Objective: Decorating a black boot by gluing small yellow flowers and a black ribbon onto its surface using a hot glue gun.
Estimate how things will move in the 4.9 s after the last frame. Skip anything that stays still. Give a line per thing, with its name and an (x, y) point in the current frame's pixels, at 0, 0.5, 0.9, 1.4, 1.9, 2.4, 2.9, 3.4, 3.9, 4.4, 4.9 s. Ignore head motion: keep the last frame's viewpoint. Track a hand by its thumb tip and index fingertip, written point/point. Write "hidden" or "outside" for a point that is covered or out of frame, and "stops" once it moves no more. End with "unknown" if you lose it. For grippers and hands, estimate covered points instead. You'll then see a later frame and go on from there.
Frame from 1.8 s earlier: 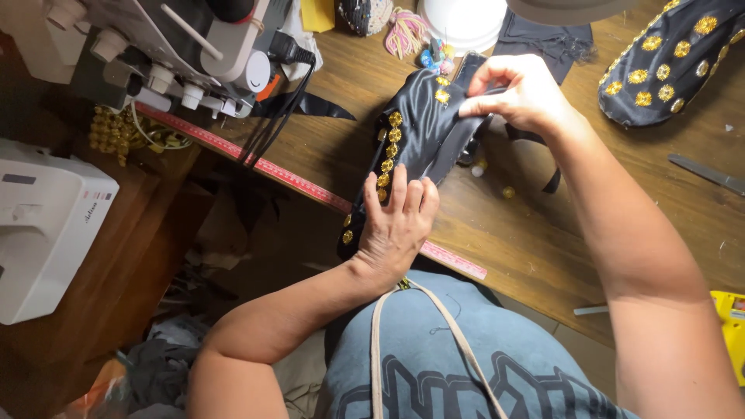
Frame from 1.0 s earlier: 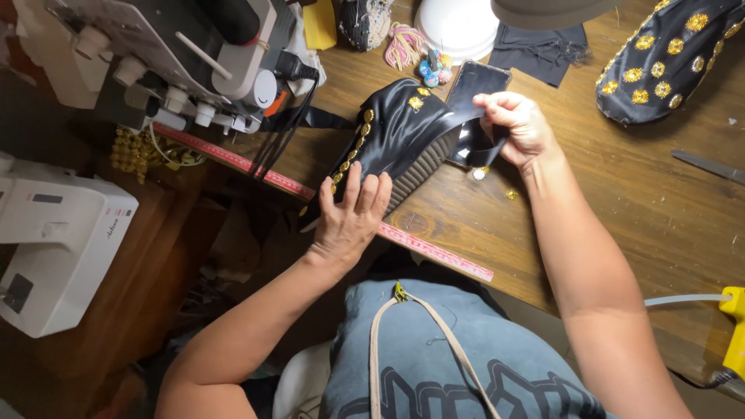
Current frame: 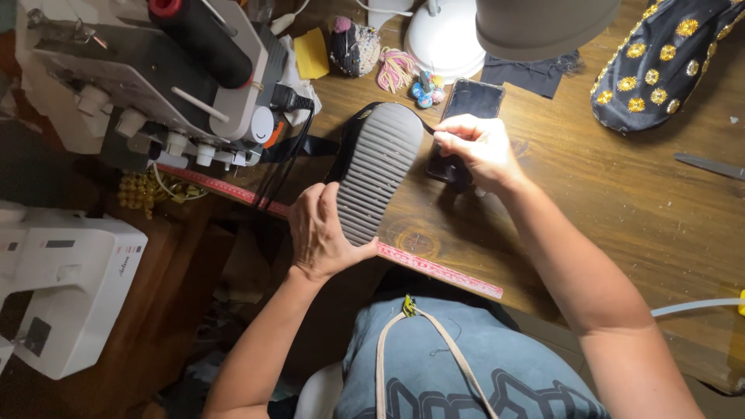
black boot with yellow flowers: (375, 169) (401, 193) (411, 192) (407, 202) (410, 196) (412, 205) (408, 213) (404, 212) (401, 210) (400, 207) (408, 205)
black satin ribbon: (426, 126) (414, 135) (406, 168) (400, 199) (397, 202) (400, 210) (398, 209) (395, 208) (391, 201) (389, 202) (398, 203)
left hand: (379, 237)/(337, 184) (410, 260)/(366, 210) (420, 252)/(376, 210) (389, 243)/(382, 219) (421, 238)/(383, 218) (416, 261)/(383, 226) (400, 260)/(379, 227) (391, 247)/(380, 240) (394, 252)/(383, 241) (394, 244)/(382, 252) (406, 257)/(383, 227)
right hand: (434, 142)/(434, 132) (425, 162)/(418, 156) (417, 214)/(406, 206) (410, 258)/(401, 253) (414, 297)/(399, 282) (421, 304)/(409, 288) (409, 228)/(404, 196) (387, 161)/(378, 133) (382, 141)/(389, 128) (407, 274)/(403, 261) (419, 258)/(418, 251)

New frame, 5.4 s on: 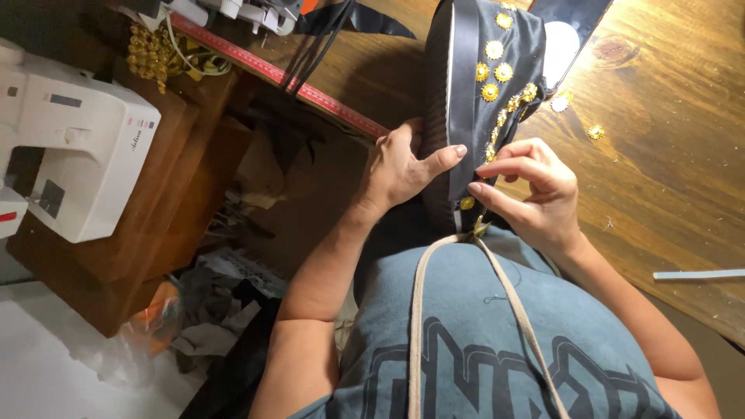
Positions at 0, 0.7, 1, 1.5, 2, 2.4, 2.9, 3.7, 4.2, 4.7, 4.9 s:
black boot with yellow flowers: (477, 105) (477, 100) (478, 101) (479, 101) (481, 107) (479, 108) (480, 105) (465, 89) (482, 53) (555, 61) (569, 81)
black satin ribbon: (463, 99) (462, 94) (464, 94) (465, 95) (467, 99) (464, 100) (472, 97) (420, 75) (430, 61) (501, 73) (515, 94)
left hand: (466, 149)/(434, 130) (463, 135)/(427, 123) (469, 172)/(431, 116) (477, 176)/(437, 115) (477, 178)/(434, 118) (475, 172)/(430, 116) (476, 182)/(429, 119) (428, 118)/(435, 126) (495, 145)/(461, 92) (586, 184)/(521, 111) (602, 181)/(535, 126)
right hand: (472, 186)/(482, 170) (464, 162)/(474, 145) (463, 149)/(471, 141) (464, 152)/(471, 145) (471, 163)/(478, 155) (475, 158)/(475, 153) (483, 170)/(475, 160) (543, 84)/(534, 58) (582, 183)/(600, 162) (585, 197)/(640, 159) (605, 190)/(653, 162)

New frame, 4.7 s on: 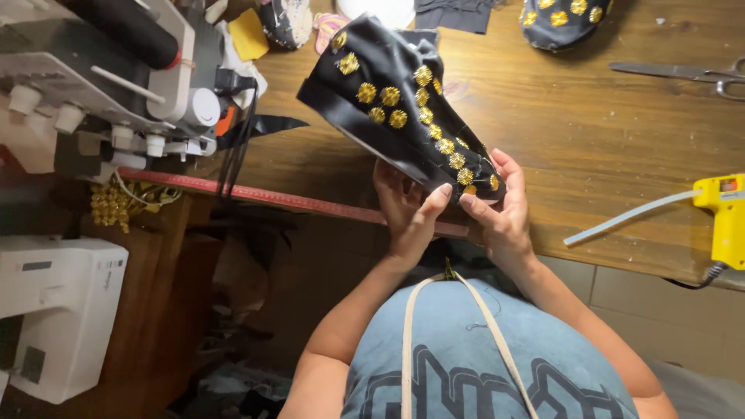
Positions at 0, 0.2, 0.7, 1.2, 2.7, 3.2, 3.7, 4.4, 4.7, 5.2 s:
black boot with yellow flowers: (396, 111) (414, 120) (456, 131) (469, 118) (466, 128) stops
black satin ribbon: (361, 130) (382, 141) (426, 158) (411, 142) (376, 149) (368, 153) (368, 156) (359, 148) stops
yellow hot glue gun: (725, 209) (725, 209) (725, 209) (725, 209) (611, 238) (583, 211) (589, 212) (566, 210) (579, 210) (560, 219)
left hand: (457, 187)/(392, 151) (470, 181)/(411, 157) (530, 164)/(486, 161) (507, 168)/(522, 150) (471, 149)/(473, 146) (466, 168)/(464, 165) (465, 165)/(464, 162) (445, 169)/(451, 163) (436, 161)/(447, 157) (437, 156)/(451, 158)
right hand: (465, 197)/(497, 155) (477, 186)/(509, 154) (521, 170)/(560, 129) (540, 152)/(564, 113) (591, 254)/(585, 237) (557, 216)/(558, 205) (560, 213)/(547, 227) (531, 216)/(526, 224) (544, 213)/(543, 224) (531, 223)/(525, 243)

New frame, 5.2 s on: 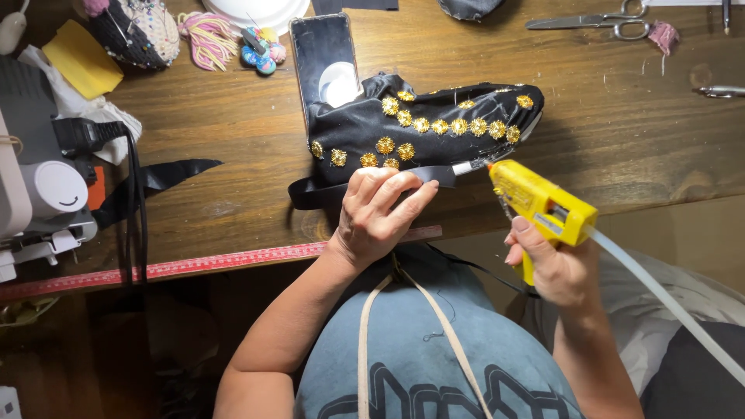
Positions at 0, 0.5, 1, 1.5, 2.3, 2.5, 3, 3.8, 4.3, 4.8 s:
black satin ribbon: (321, 196) (355, 184) (371, 179) (376, 182) (376, 185) (379, 184) (380, 184) (382, 184) (388, 185) (390, 188)
yellow hot glue gun: (541, 207) (571, 208) (585, 214) (593, 217) (599, 218) (601, 219) (605, 220) (601, 215) stops
left hand: (417, 185)/(434, 184) (452, 189)/(469, 179) (483, 171)/(494, 167) (488, 168)/(493, 168) (469, 166)/(495, 159) (476, 160)/(501, 153) (471, 167)/(497, 160) (520, 198)/(508, 147) (531, 213)/(514, 149) (525, 218)/(515, 160)
right hand: (517, 220)/(516, 240) (543, 220)/(540, 208) (549, 226)/(551, 202) (555, 233)/(555, 201) (561, 232)/(555, 202) (562, 233)/(564, 203) (562, 236)/(550, 216) (555, 229)/(553, 202) stops

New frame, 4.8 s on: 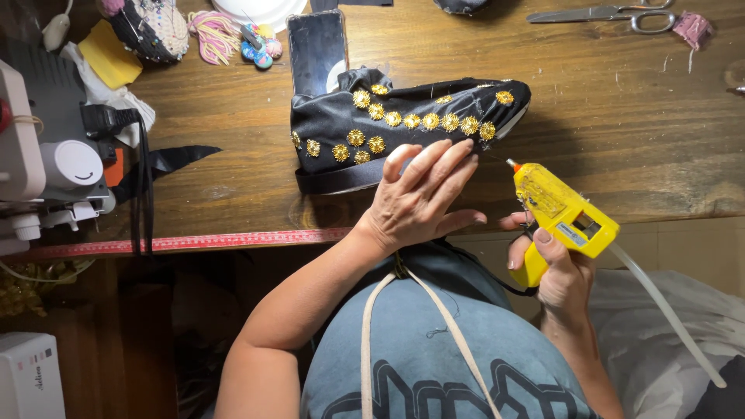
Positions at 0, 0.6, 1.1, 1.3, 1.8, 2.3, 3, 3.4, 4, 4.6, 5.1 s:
black satin ribbon: (352, 178) (351, 178) (413, 165) (410, 165) (431, 155) hidden hidden hidden (401, 155) (390, 150) (390, 153)
yellow hot glue gun: (561, 215) (556, 213) (534, 226) (521, 228) (464, 227) (478, 209) (470, 215) (454, 220) (441, 219) (460, 207) (433, 221)
left hand: (488, 217)/(479, 156) (492, 208)/(484, 150) (389, 184)/(388, 172) (380, 184)/(384, 178) (407, 142)/(418, 139) (457, 122)/(459, 129) (466, 117)/(458, 114) (430, 123)/(431, 121) (375, 141)/(371, 147) (367, 132)/(353, 134) (369, 140)/(353, 143)
right hand: (542, 233)/(544, 206) (539, 233)/(539, 209) (516, 247)/(503, 223) (498, 251)/(495, 221) (432, 236)/(424, 255) (449, 215)/(443, 225) (444, 224)/(438, 247) (427, 230)/(426, 244) (423, 236)/(422, 242) (425, 215)/(436, 221) (410, 235)/(411, 242)

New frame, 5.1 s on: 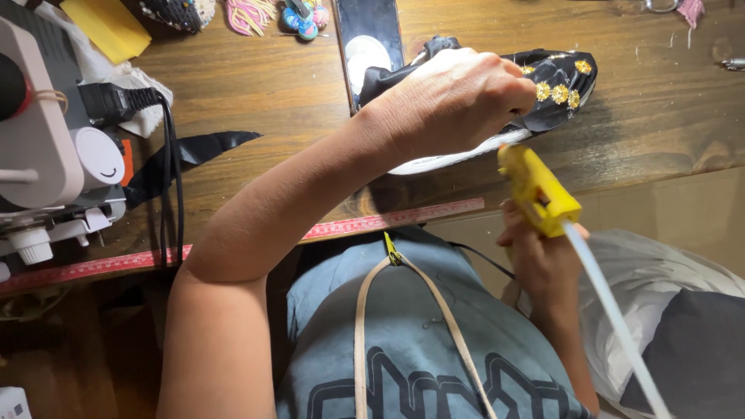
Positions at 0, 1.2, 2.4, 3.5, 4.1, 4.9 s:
black satin ribbon: (538, 121) (510, 129) (499, 129) (485, 143) (489, 144) (479, 146)
yellow hot glue gun: (537, 192) (534, 187) (507, 197) (648, 120) (658, 105) (658, 105)
left hand: (508, 109)/(490, 114) (452, 136)/(464, 137) (447, 138)/(448, 139) (426, 171)/(439, 175) (435, 169)/(448, 171) (436, 171)/(445, 167)
right hand: (515, 208)/(507, 216) (500, 198)/(501, 212) (482, 211)/(485, 233) (618, 150)/(669, 120) (568, 159)/(573, 122) (506, 178)/(507, 139)

